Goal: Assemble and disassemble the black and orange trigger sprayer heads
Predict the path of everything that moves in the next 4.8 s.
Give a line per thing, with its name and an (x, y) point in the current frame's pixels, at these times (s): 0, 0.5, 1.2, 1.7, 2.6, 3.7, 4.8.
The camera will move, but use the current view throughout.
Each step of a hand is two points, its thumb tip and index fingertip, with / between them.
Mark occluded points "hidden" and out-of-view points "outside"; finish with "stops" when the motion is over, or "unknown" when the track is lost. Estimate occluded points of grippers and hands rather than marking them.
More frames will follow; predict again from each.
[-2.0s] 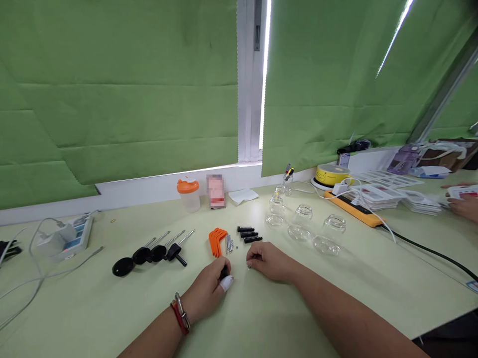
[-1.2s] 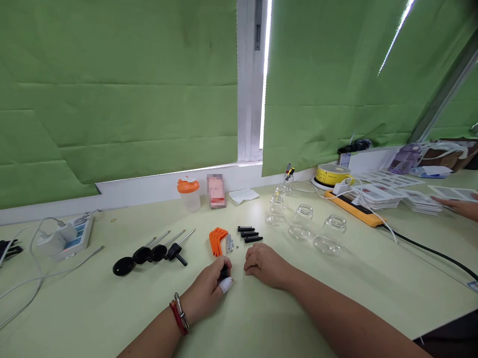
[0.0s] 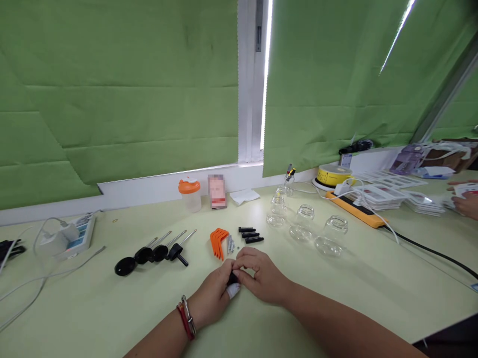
black plastic sprayer cylinder: (232, 278) (232, 277) (232, 277) (234, 275) (232, 282) (230, 276) (209, 286)
small metal coil spring: (254, 261) (254, 261) (254, 261) (242, 268) hidden hidden hidden
left hand: (237, 284)/(240, 278) (239, 285)/(240, 278) (239, 281)/(240, 282) (240, 282)/(240, 285) (244, 284)/(248, 284) (239, 282)/(239, 277) (209, 266)/(211, 272)
right hand: (240, 273)/(233, 277) (252, 248)/(248, 248) (258, 262)/(256, 265) (247, 272)/(241, 269) (238, 277)/(234, 278) (240, 279)/(234, 281) (262, 244)/(256, 242)

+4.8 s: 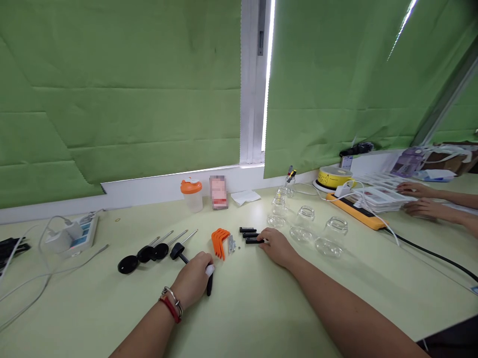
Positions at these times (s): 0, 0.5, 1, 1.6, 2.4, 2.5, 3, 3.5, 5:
black plastic sprayer cylinder: (210, 284) (208, 286) hidden hidden hidden hidden hidden hidden (204, 271)
black plastic sprayer cylinder: (254, 242) (252, 249) (234, 275) (224, 275) (223, 276) (223, 276) (222, 276) (225, 277) (228, 277)
small metal coil spring: hidden (254, 241) (254, 241) (252, 244) (246, 259) (247, 255) hidden hidden hidden
left hand: (210, 265)/(212, 271) (209, 264)/(210, 270) (232, 279)/(238, 274) (232, 280)/(231, 279) (232, 281)/(231, 279) (232, 281)/(231, 279) (232, 282)/(230, 280) (234, 282)/(235, 281) (235, 284)/(235, 286)
right hand: (263, 244)/(257, 243) (262, 251)/(254, 249) (244, 279)/(237, 275) (256, 245)/(249, 248) (249, 259)/(243, 260) (249, 258)/(243, 257) (254, 260)/(248, 259) (257, 262)/(252, 261) (256, 262)/(253, 263)

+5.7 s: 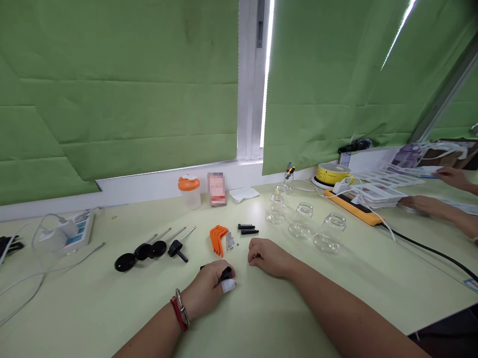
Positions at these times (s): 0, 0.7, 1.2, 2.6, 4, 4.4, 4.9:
black plastic sprayer cylinder: (202, 267) (202, 267) (202, 267) (202, 267) (202, 267) (207, 273) (213, 280)
black plastic sprayer cylinder: (226, 273) (228, 275) (228, 276) (229, 274) (227, 275) (235, 270) (239, 276)
left hand: (233, 281)/(232, 284) (234, 282)/(231, 285) (234, 282)/(231, 286) (234, 282)/(232, 285) (236, 283)/(232, 284) (226, 278)/(229, 269) (224, 298)/(224, 270)
right hand: (254, 262)/(250, 266) (237, 266)/(232, 271) (234, 269)/(229, 275) (240, 266)/(234, 263) (235, 279)/(233, 275) (237, 268)/(237, 265) (237, 268)/(239, 264)

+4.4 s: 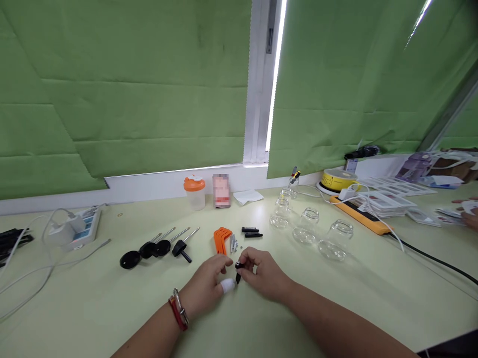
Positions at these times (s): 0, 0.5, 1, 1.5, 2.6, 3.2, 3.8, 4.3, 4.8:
black plastic sprayer cylinder: (211, 275) (217, 281) (223, 289) (217, 279) (214, 274) (213, 273) hidden hidden hidden
black plastic sprayer cylinder: (239, 272) (243, 279) (240, 282) (230, 282) (218, 273) (217, 272) hidden hidden hidden
black plastic sprayer cylinder: (254, 236) (254, 236) (254, 236) (254, 236) (253, 235) (255, 244) (243, 284) (233, 276) (231, 276)
left hand: (230, 281)/(233, 271) (227, 300)/(227, 272) (221, 304)/(236, 285) (225, 284)/(223, 268) (223, 292)/(223, 268) (224, 292)/(220, 261) (235, 293)/(243, 279) (234, 277)/(238, 277) (235, 280)/(237, 281)
right hand: (241, 271)/(242, 268) (241, 271)/(242, 267) (241, 278)/(238, 267) (235, 293)/(228, 273) (262, 241)/(255, 237) (262, 248)/(259, 245) (253, 284)/(249, 277) (257, 243)/(252, 242) (258, 249)/(251, 252)

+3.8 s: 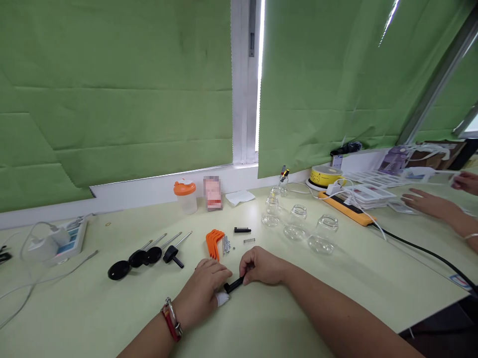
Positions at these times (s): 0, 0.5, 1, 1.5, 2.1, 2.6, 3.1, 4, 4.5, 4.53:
black plastic sprayer cylinder: (234, 285) (223, 278) (222, 278) (221, 276) (221, 277) (221, 276) (221, 277) (221, 274) (218, 271) (219, 271)
small metal coil spring: (249, 241) (248, 241) (246, 248) (238, 256) (235, 256) (237, 257) hidden hidden (247, 247) (247, 247)
left hand: (227, 295)/(235, 280) (225, 279)/(230, 278) (226, 282)/(229, 283) (226, 282)/(224, 286) (227, 282)/(221, 289) (226, 283)/(222, 289) (226, 283)/(222, 289) (226, 278)/(226, 282) (224, 274)/(227, 274) (225, 275)/(228, 275)
right hand: (245, 285)/(242, 278) (249, 243)/(244, 243) (250, 249)/(244, 252) (243, 257)/(232, 256) (241, 256)/(231, 255) (241, 255)/(234, 259) (241, 254)/(235, 252) (253, 273)/(242, 263) (241, 324)/(226, 277) (239, 318)/(225, 275)

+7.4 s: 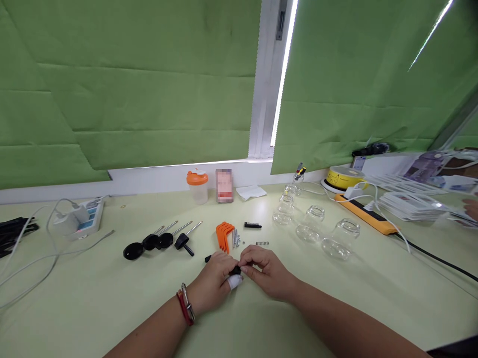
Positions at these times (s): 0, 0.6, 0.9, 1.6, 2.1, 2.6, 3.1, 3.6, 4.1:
black plastic sprayer cylinder: (235, 271) (236, 270) (235, 271) (236, 270) (235, 271) (234, 271) (235, 270) (245, 270) (235, 268)
small metal coil spring: (262, 243) (262, 240) (261, 239) (243, 265) hidden hidden hidden hidden hidden
left hand: (237, 277)/(238, 280) (239, 277)/(240, 280) (238, 277)/(241, 279) (239, 278)/(240, 279) (241, 278)/(245, 276) (240, 276)/(239, 282) (240, 276)/(236, 281) (234, 287)/(227, 256) (241, 291)/(233, 263)
right hand: (245, 268)/(240, 270) (270, 248)/(259, 246) (270, 245)/(260, 242) (250, 266)/(243, 259) (247, 270)/(236, 265) (246, 273)/(235, 272) (244, 274)/(241, 274) (245, 259)/(247, 257) (235, 257)/(235, 256)

